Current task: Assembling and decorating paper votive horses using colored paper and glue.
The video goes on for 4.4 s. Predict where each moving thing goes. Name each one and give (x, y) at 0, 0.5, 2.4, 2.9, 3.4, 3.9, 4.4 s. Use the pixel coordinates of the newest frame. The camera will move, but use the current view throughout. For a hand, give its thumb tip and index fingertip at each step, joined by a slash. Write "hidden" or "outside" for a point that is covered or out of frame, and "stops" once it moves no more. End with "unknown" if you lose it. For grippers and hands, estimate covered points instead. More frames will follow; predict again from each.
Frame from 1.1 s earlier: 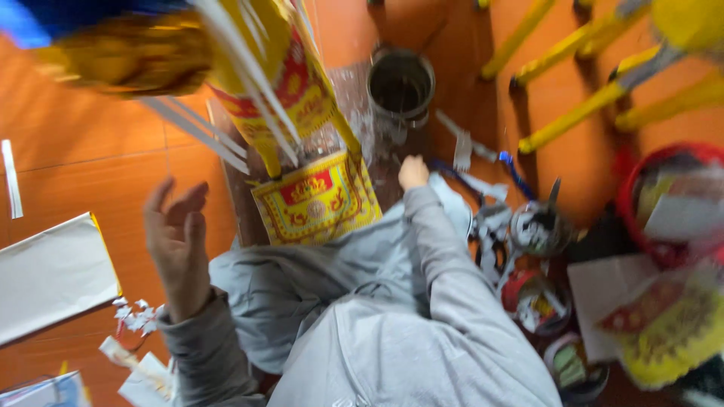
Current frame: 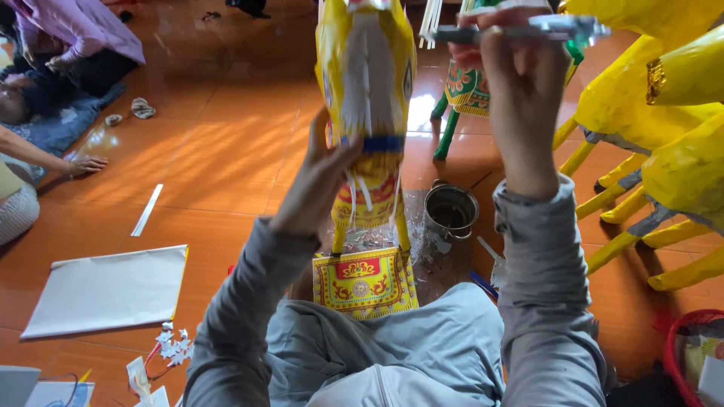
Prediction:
decorated yellow paper horse: (365, 153) (364, 164) (364, 178) (345, 184) (363, 190) (359, 165) (340, 53)
marker pen: (518, 32) (459, 41) hidden (414, 291) (427, 317) stops
left hand: (354, 137)/(344, 102) (351, 223)/(321, 154) (361, 192)/(323, 133) (310, 141)/(324, 141) (303, 206)/(309, 197) (330, 239)/(322, 230) (352, 243)/(348, 246)
right hand: (491, 32)/(483, 24) (449, 35)/(453, 40) (402, 137)/(411, 140) (419, 283)/(416, 282) (398, 259)/(399, 233) (384, 239)/(383, 223) (348, 112)/(354, 100)

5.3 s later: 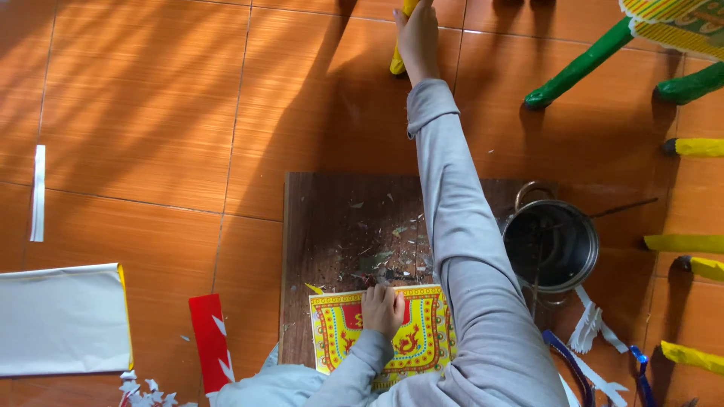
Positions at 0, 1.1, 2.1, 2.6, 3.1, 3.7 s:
decorated yellow paper horse: (404, 34) (469, 103) (469, 103) hidden hidden hidden
plain yellow paper horse with gray tape: (692, 357) (692, 357) outside outside (583, 172) (471, 180)
left hand: (401, 294)/(393, 296) outside outside (306, 389)/(301, 379) (282, 374)/(269, 372) (281, 384)/(272, 374)
right hand: (396, 8)/outside outside outside outside (313, 370)/(332, 365) (287, 284)/(329, 254)

